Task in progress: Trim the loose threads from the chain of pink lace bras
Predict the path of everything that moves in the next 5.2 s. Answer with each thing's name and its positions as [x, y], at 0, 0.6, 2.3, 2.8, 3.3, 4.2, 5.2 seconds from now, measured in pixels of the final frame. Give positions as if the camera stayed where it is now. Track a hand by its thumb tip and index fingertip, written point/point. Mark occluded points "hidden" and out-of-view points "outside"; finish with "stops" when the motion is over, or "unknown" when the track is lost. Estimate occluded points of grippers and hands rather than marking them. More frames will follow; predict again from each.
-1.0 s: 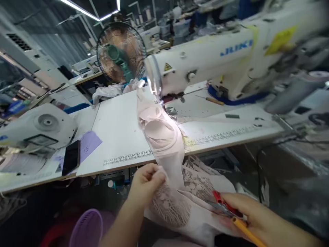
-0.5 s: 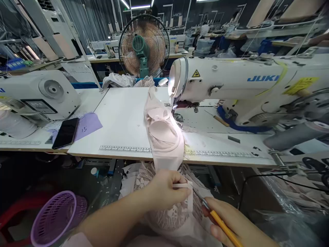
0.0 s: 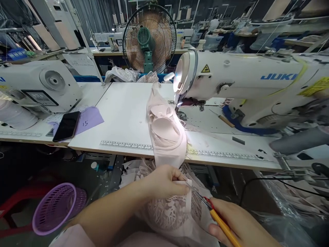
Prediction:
scissors with red and orange handles: [210, 207] [205, 204] [238, 237] outside [246, 240] [232, 207] [216, 217]
pink lace bra: [172, 214] [173, 211] [161, 206] [150, 227] [152, 199] [201, 208] [200, 206]
left hand: [191, 193]/[181, 191] [189, 190]/[182, 189] [118, 174]/[112, 171] unknown
right hand: [202, 220]/[219, 226] [195, 209]/[214, 220] [224, 224]/[228, 231] outside unknown

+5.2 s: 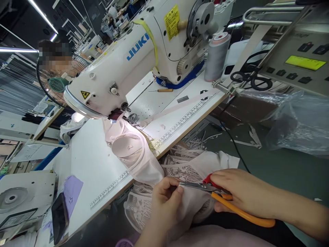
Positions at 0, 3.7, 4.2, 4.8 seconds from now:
scissors with red and orange handles: [215, 190] [166, 208] [169, 198] [172, 189]
pink lace bra: [130, 150] [153, 211] [164, 211] [176, 210]
right hand: [209, 207]/[220, 197] [150, 219]/[165, 213] unknown

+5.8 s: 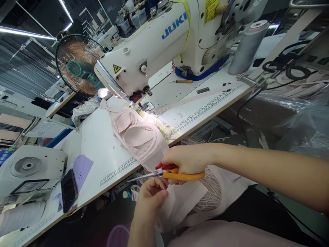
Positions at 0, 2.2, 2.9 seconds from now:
scissors with red and orange handles: [167, 172] [192, 185] [187, 200]
pink lace bra: [182, 200] [174, 205] [172, 220]
left hand: [168, 191]/[164, 191] [161, 186]/[162, 197] [163, 186]/[161, 201]
right hand: [174, 189]/[178, 174] [190, 212]/[198, 204] [186, 221]/[201, 222]

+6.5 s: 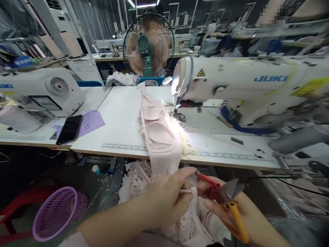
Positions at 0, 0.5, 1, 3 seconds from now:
scissors with red and orange handles: [226, 197] [218, 189] [212, 203] hidden
pink lace bra: [190, 223] [187, 221] [182, 216] [165, 215]
left hand: [187, 195]/[196, 172] [195, 194]/[190, 198] [194, 190]/[188, 193] [175, 189]/[167, 189]
right hand: [203, 198]/[199, 193] [192, 192]/[205, 197] [217, 225]/[213, 216] unknown

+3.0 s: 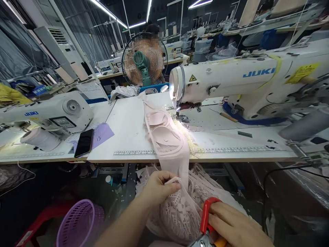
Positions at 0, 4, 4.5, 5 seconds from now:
scissors with red and orange handles: hidden hidden [171, 207] [181, 220]
pink lace bra: [167, 139] hidden [161, 182] [164, 183]

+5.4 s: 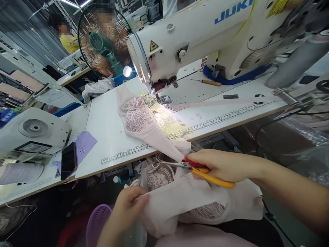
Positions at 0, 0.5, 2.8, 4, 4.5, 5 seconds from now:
scissors with red and orange handles: [193, 168] [176, 168] [195, 191] hidden hidden [196, 205]
pink lace bra: [172, 202] [173, 199] [164, 208] [197, 226] [191, 213] [186, 224]
left hand: [146, 193]/[146, 203] [162, 184]/[166, 177] [163, 175]/[160, 180] [196, 225]/[197, 209] [164, 203]/[168, 201] [181, 203]/[184, 206]
right hand: [196, 173]/[205, 169] [185, 173]/[187, 171] [195, 210]/[206, 212] unknown

